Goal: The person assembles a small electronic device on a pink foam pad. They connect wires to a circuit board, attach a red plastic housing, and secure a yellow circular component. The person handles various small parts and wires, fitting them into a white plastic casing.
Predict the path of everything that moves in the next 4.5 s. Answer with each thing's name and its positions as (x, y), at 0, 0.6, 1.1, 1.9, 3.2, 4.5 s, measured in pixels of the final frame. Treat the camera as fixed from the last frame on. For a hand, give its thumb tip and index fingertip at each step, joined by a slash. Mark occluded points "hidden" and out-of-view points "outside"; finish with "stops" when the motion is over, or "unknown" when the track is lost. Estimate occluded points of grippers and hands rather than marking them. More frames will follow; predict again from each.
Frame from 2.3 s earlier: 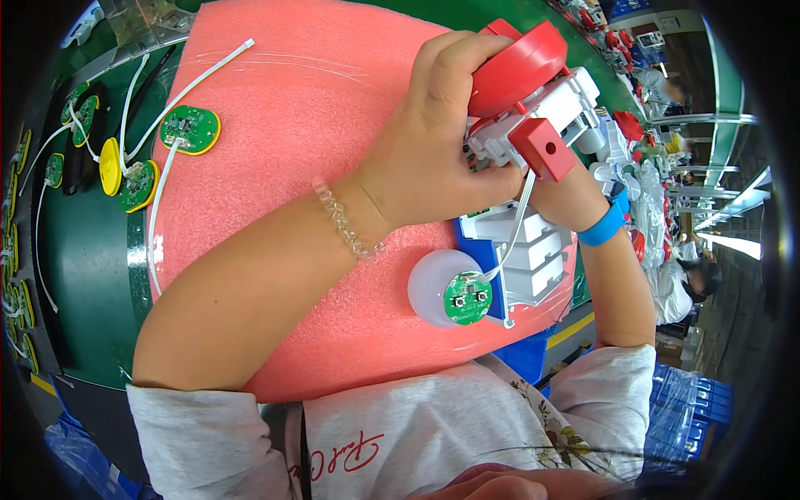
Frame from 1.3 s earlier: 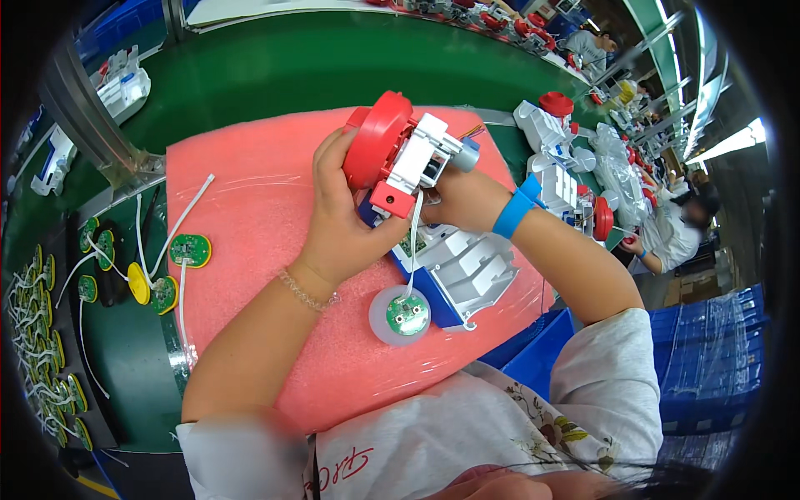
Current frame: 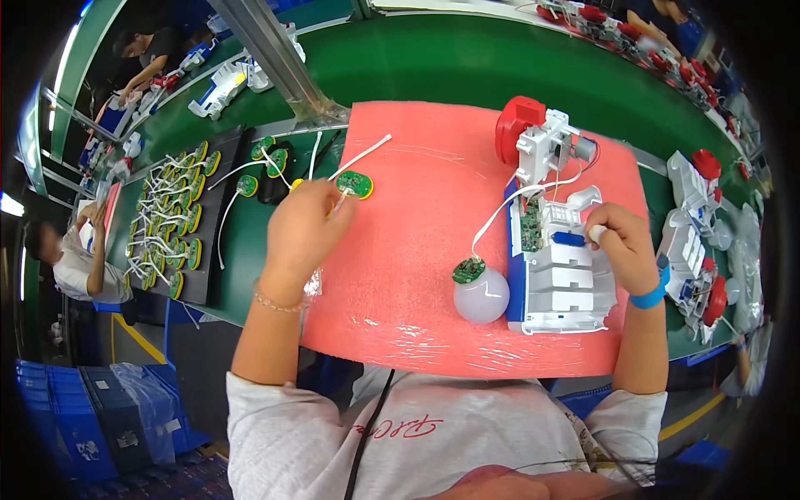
white and blue plastic casing: (559, 269) (552, 282) (552, 282) (552, 282) (552, 282) (540, 86)
red round housing with white mechanism: (535, 137) (535, 137) (535, 137) (535, 137) (535, 137) (583, 41)
yellow oval component with green board and cable: (354, 185) (480, 56) (595, 89) (590, 158) (557, 168) (476, 73)
left hand: (357, 204)/(342, 199) (496, 91)/(489, 109) (601, 133)/(599, 138) (600, 213)/(592, 217) (587, 230)/(580, 229) (443, 130)/(454, 125)
right hand: (597, 232)/(592, 234) (557, 221)/(549, 203) (551, 224)/(543, 217) (580, 226)/(573, 207) (570, 218)/(563, 192) (594, 102)/(588, 105)

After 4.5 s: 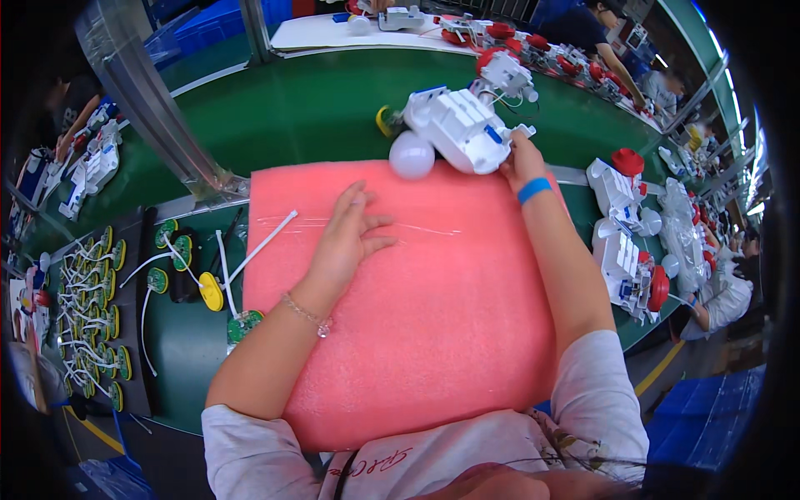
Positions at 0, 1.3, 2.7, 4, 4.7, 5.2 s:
white and blue plastic casing: (459, 127) (473, 99) stops
red round housing with white mechanism: (502, 71) (534, 90) stops
yellow oval component with green board and cable: (389, 121) (490, 74) hidden hidden hidden hidden
white and blue plastic casing: (618, 260) (615, 260) (481, 321) (483, 299) stops
red round housing with white mechanism: (651, 287) (651, 287) (509, 258) (497, 181) (501, 181) (508, 188)
left hand: (360, 196)/(369, 185) (391, 242)/(400, 230) (521, 312)/(533, 223) (546, 212)/(505, 145) (538, 202)/(498, 149) (549, 226)/(511, 157)
right hand: (511, 131)/(505, 135) (608, 298)/(613, 301) (600, 264)/(589, 233) (580, 209)/(559, 192) (560, 230)/(565, 180) (578, 216)/(581, 185)

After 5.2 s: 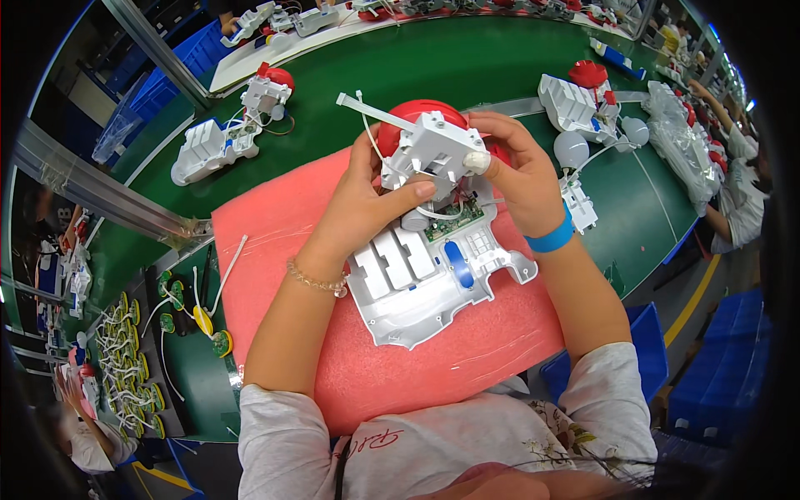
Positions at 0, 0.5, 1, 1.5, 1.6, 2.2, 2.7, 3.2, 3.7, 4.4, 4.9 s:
red round housing with white mechanism: (426, 147) (414, 147) (408, 146) (404, 163) (411, 164) (413, 162) (413, 155) (416, 143) (400, 157) (387, 160) (411, 164)
left hand: (431, 186)/(384, 124) (406, 169)/(385, 143) (399, 169)/(384, 143) (404, 220)/(373, 122) (408, 226)/(384, 123) (402, 209)/(407, 137) (395, 194)/(418, 155) (420, 192)/(403, 116) (423, 187)/(382, 126) (405, 176)/(362, 134) (411, 194)/(369, 132)
right hand: (473, 159)/(471, 121) (473, 187)/(468, 151) (458, 176)/(468, 148) (482, 199)/(462, 184) (490, 203)/(465, 193) (485, 189)/(473, 166) (473, 179)/(470, 172) (466, 177)/(461, 160) (458, 188)/(454, 151) (460, 210)/(454, 210) (456, 191)/(443, 212)

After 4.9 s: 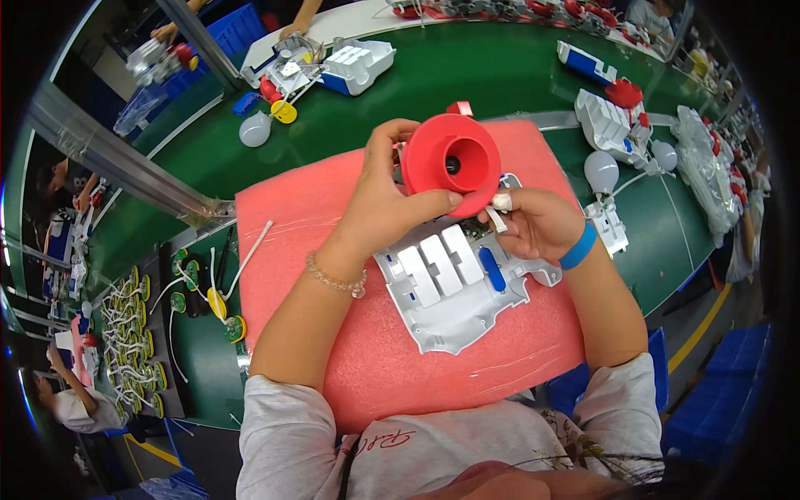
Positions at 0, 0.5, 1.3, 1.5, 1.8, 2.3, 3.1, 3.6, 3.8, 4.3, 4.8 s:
red round housing with white mechanism: (450, 165) (449, 172) (470, 169) (463, 166) (459, 167) (456, 169) (477, 181) (473, 179) (459, 166) (460, 163) (467, 165)
left hand: (456, 197)/(416, 128) (451, 204)/(420, 131) (472, 205)/(448, 131) (469, 192)/(445, 129) (484, 191)/(452, 126) (490, 190)/(461, 132) (476, 212)/(460, 141) (477, 209)/(455, 144) (468, 191)/(443, 142) (462, 190)/(434, 137) (475, 195)/(442, 132)
right hand: (498, 198)/(483, 218) (486, 216)/(477, 229) (522, 227)/(510, 215) (522, 227)/(507, 215) (519, 226)/(507, 215) (521, 227)/(508, 218) (528, 247)/(514, 233) (523, 248)/(511, 234) (509, 238)/(508, 227) (514, 211)/(520, 211) (510, 229)/(502, 220)

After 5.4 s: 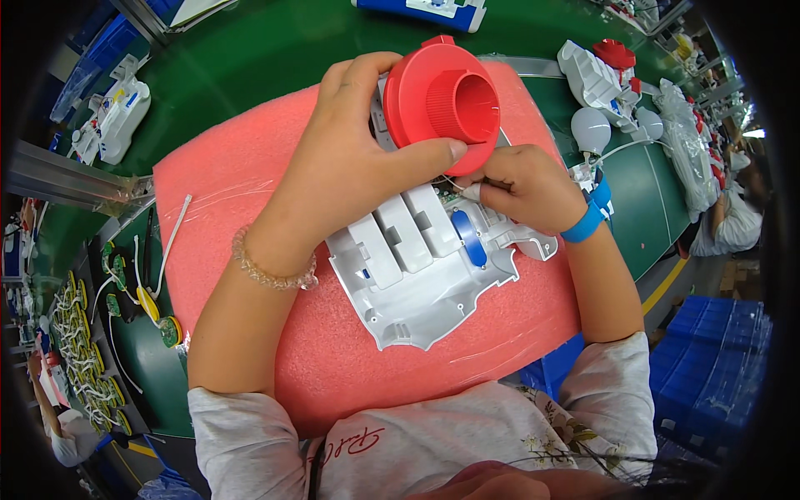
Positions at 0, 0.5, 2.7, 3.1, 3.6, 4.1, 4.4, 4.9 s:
red round housing with white mechanism: (440, 110) (448, 117) (400, 94) stops
yellow oval component with green board and cable: (149, 305) (149, 305) (247, 211) (331, 178) (337, 141) (332, 140) stops
left hand: (447, 147)/(405, 66) (454, 161)/(414, 69) (405, 254)/(427, 239) (397, 169)/(365, 85) (401, 202)/(362, 67) (382, 171)/(349, 74) (383, 174)/(346, 71) (385, 179)/(351, 75)
right hand: (480, 192)/(463, 181) (484, 197)/(461, 184) (507, 232)/(476, 232) (545, 369)/(520, 352) (461, 202)/(438, 200) (448, 202)/(434, 188) (455, 203)/(439, 191) (452, 207)/(439, 195)

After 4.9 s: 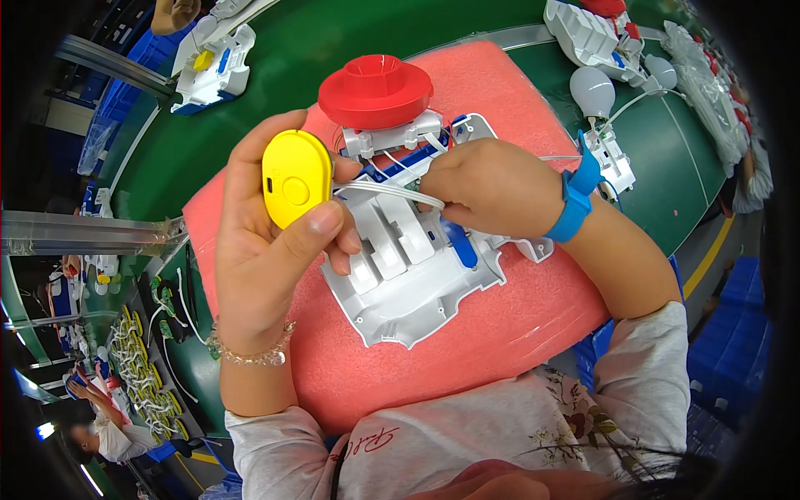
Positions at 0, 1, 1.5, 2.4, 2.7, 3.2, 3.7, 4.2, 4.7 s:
white and blue plastic casing: (419, 250) (419, 250) (415, 244) (312, 122) (289, 64) (275, 48) (271, 30) (243, 31) (243, 31)
red round housing with white mechanism: (379, 102) (379, 102) (378, 105) (285, 33) (263, 11) (224, 30) (205, 29) (173, 41) (173, 41)
yellow oval component with green board and cable: (298, 179) (291, 170) (314, 188) (222, 93) (224, 92) (227, 91) (229, 90) (220, 106) (190, 116)
white and blue plastic casing: (589, 37) (589, 37) (589, 37) (589, 37) (589, 37) (589, 37) (592, 39) (583, 24) (369, 246)
red round housing with white mechanism: (605, 6) (605, 6) (605, 6) (605, 6) (605, 6) (605, 6) (605, 6) (610, 6) (303, 133)
left hand: (332, 204)/(295, 113) (328, 186)/(293, 116) (350, 258)/(333, 160) (248, 139)/(245, 104) (236, 101)/(232, 76) (230, 83)/(219, 80) (279, 76)/(237, 80) (231, 103)/(214, 93) (270, 155)/(257, 110)
right hand: (451, 204)/(434, 194) (447, 199)/(439, 192) (457, 135)/(463, 137) (492, 97)/(499, 85) (516, 77)/(519, 39) (518, 79)/(522, 43) (568, 71)/(579, 50) (564, 56)/(574, 47) (424, 335)/(409, 326)

